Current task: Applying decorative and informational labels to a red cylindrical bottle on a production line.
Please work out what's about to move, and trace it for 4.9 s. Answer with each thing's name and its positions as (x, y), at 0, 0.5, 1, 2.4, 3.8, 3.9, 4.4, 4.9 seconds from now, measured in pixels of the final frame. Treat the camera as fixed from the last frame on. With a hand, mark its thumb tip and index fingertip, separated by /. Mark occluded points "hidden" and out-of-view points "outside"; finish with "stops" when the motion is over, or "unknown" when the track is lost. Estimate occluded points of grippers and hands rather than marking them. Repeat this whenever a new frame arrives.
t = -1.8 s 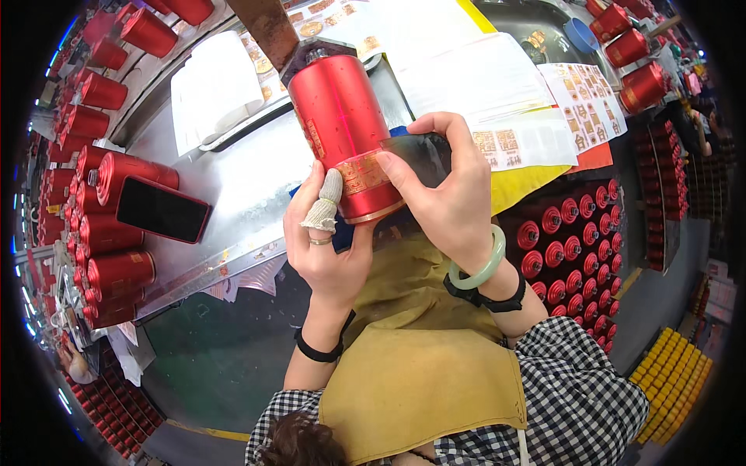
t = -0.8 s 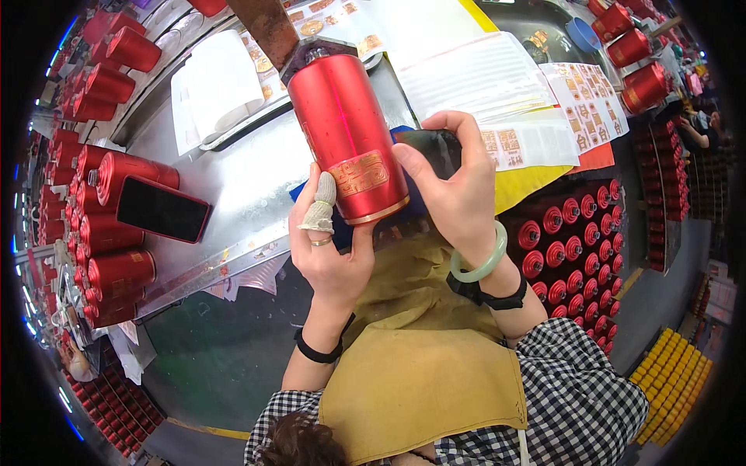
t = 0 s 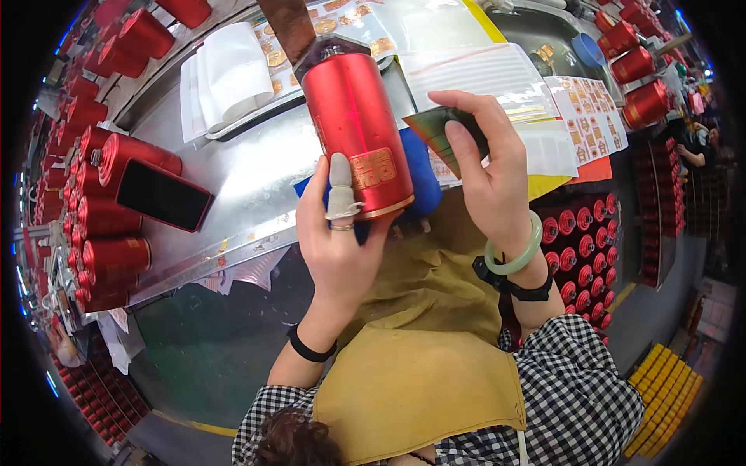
dark flat scraper card: (443, 133) (395, 139) (390, 118) (361, 158) (456, 171) (439, 192) (424, 199) (420, 205)
left hand: (386, 208)/(342, 158) (393, 207)/(342, 162) (371, 202)/(330, 163) (367, 211)/(323, 165) (378, 215)/(311, 145) (349, 207)/(297, 145) (341, 182)/(316, 120) (346, 182)/(320, 119)
right hand: (456, 125)/(440, 99) (433, 142)/(411, 125) (412, 124)/(393, 106) (406, 171)/(377, 168) (396, 224)/(422, 129) (386, 233)/(406, 133) (400, 203)/(402, 132) (413, 209)/(400, 133)

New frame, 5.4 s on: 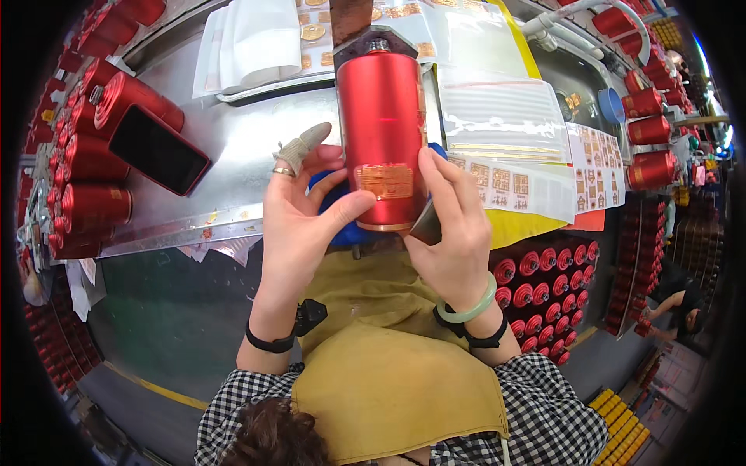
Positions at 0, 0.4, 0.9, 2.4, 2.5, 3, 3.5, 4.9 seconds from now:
dark flat scraper card: (427, 224) (426, 226) (437, 219) (456, 173) stops
left hand: (370, 198)/(328, 130) (342, 174)/(330, 133) (356, 184)/(334, 131) (348, 178)/(339, 140) (350, 178)/(339, 138) (349, 181)/(339, 138) (351, 179)/(339, 137) (371, 168)/(363, 130)
right hand: (410, 226)/(423, 150) (406, 224)/(417, 150) (394, 223)/(424, 147) (407, 183)/(428, 123) (408, 183)/(427, 122) (407, 184)/(427, 122) (407, 184)/(429, 123) (406, 182)/(434, 127)

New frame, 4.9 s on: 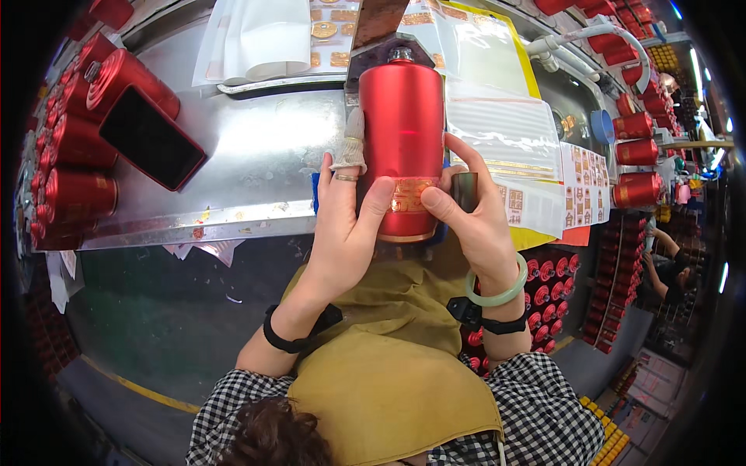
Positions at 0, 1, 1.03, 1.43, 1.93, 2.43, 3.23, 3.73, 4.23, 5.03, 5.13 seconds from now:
dark flat scraper card: (464, 190) (464, 190) (465, 191) (466, 190) (462, 188) (446, 190) (469, 132) (487, 84) (486, 105) (484, 132) (487, 144)
left hand: (385, 177)/(375, 136) (382, 169)/(361, 116) (378, 167)/(361, 116) (383, 175)/(357, 120) (394, 230)/(378, 168) (381, 218)/(368, 162) (392, 220)/(349, 156) (408, 215)/(437, 169) (407, 218)/(354, 162) (402, 221)/(403, 174) (401, 222)/(411, 182)
right hand: (417, 193)/(443, 140) (417, 193)/(443, 139) (417, 193)/(444, 140) (417, 192)/(443, 139) (421, 191)/(444, 140) (461, 190)/(451, 172) (407, 222)/(386, 199) (497, 90)/(489, 61) (404, 234)/(385, 224) (481, 134)/(488, 111) (482, 145)/(490, 123)

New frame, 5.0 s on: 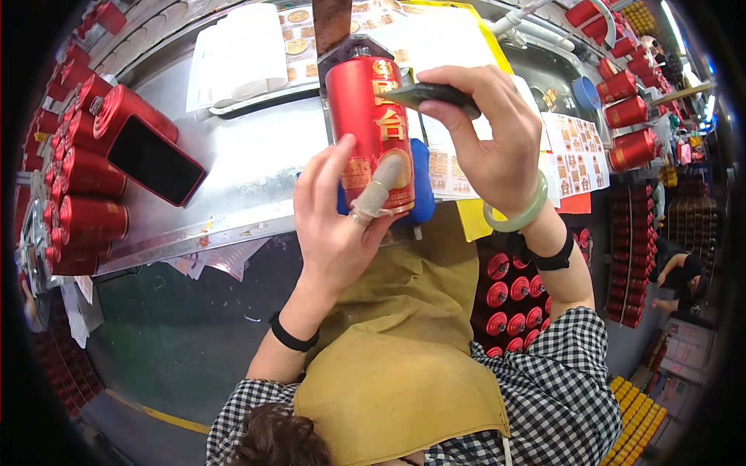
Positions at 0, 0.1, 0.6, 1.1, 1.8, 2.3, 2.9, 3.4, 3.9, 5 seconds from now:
dark flat scraper card: (431, 98) (439, 109) (408, 119) (379, 130) (441, 203) (433, 202) stops
left hand: (387, 206)/(373, 156) (385, 207)/(382, 163) (380, 203)/(329, 151) (383, 205)/(325, 148) (370, 214)/(332, 145) (360, 189)/(328, 131) (346, 174)/(327, 131) (364, 188)/(326, 130) (375, 190)/(330, 131) (378, 227)/(363, 190)
right hand: (431, 102)/(428, 77) (436, 113)/(435, 89) (402, 152)/(385, 132) (409, 159)/(391, 144) (387, 232)/(428, 145) (386, 221)/(415, 149) stops

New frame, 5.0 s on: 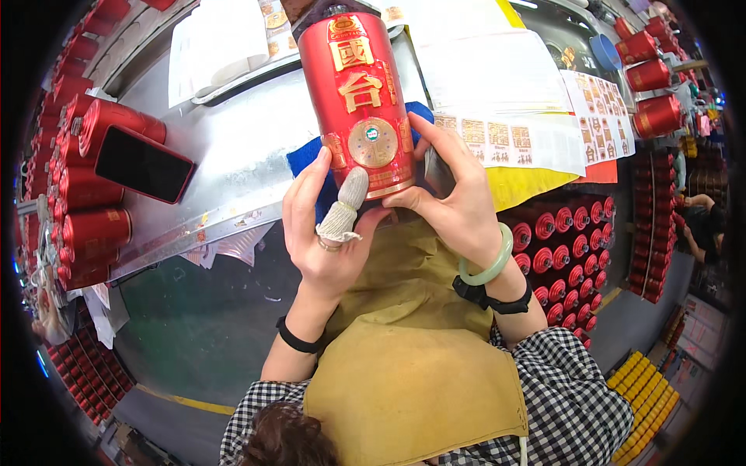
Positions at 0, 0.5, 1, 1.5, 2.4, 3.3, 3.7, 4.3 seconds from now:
dark flat scraper card: (437, 172) (468, 177) (438, 155) (419, 159) (390, 84) (379, 194) (369, 164) (353, 115)
left hand: (379, 206)/(354, 168) (394, 197)/(371, 156) (358, 203)/(320, 166) (364, 181)/(310, 133) (366, 179)/(317, 128) (367, 178)/(315, 124) (372, 180)/(319, 123) (377, 180)/(305, 125)
right hand: (383, 203)/(414, 120) (482, 175)/(434, 122) (448, 148)/(447, 109) (434, 143)/(433, 113) (407, 134)/(390, 119) (422, 184)/(392, 180) (388, 164)/(362, 147) (399, 143)/(362, 140)

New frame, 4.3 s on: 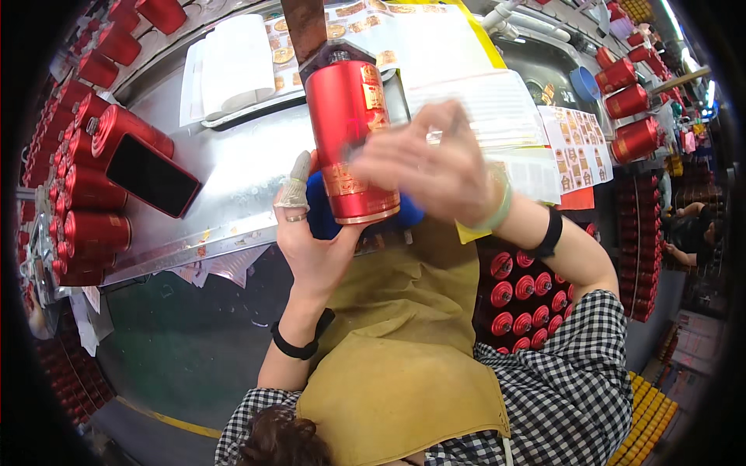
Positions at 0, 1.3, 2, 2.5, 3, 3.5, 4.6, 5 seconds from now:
dark flat scraper card: (352, 151) (354, 134) (342, 180) (363, 180) (417, 197) (449, 190) (443, 175) (413, 185)
left hand: (369, 209)/(308, 156) (366, 211)/(311, 156) (364, 212)/(310, 156) (349, 217)/(319, 167) (352, 214)/(334, 167) (360, 206)/(369, 168) (371, 219)/(317, 155) (364, 212)/(314, 154)
right hand: (389, 176)/(359, 173) (385, 161)/(368, 151) (384, 200)/(365, 198) (386, 171)/(365, 163) (410, 211)/(412, 185) (449, 188)/(457, 167) (443, 172)/(442, 152) (419, 190)/(410, 177)

